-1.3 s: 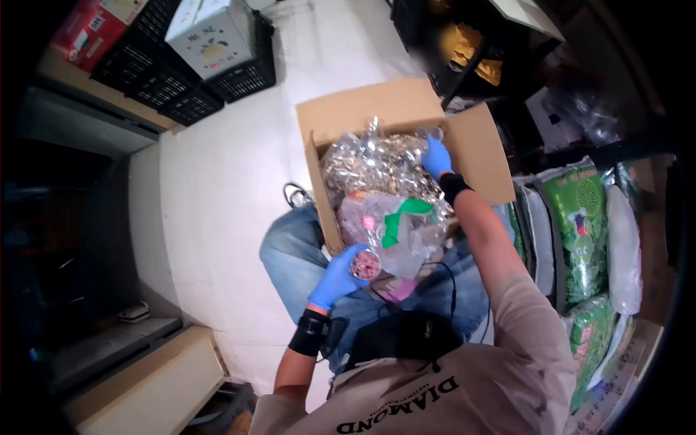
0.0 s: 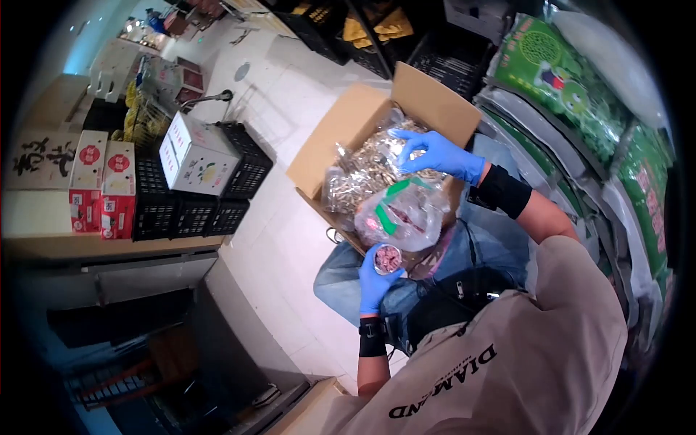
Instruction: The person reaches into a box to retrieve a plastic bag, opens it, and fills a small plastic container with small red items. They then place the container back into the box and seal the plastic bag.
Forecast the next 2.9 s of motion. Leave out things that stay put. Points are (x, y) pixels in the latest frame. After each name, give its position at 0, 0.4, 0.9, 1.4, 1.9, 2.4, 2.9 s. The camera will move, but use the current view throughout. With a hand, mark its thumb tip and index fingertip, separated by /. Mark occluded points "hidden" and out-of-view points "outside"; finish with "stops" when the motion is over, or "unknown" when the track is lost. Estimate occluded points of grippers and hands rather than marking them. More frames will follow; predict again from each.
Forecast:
small clear plastic jar of pinkish-red pieces: (387, 259) (394, 257) (395, 258) (395, 258) (395, 258) (389, 256) (355, 269)
round translucent plastic lid: (403, 150) (399, 185) (396, 210) (395, 212) (395, 213) (397, 207) (373, 232)
right hand: (405, 169)/(404, 165) (409, 194)/(404, 190) (404, 226)/(399, 207) (403, 226)/(393, 196) (403, 224)/(394, 194) (412, 214)/(398, 184) (396, 256)/(361, 189)

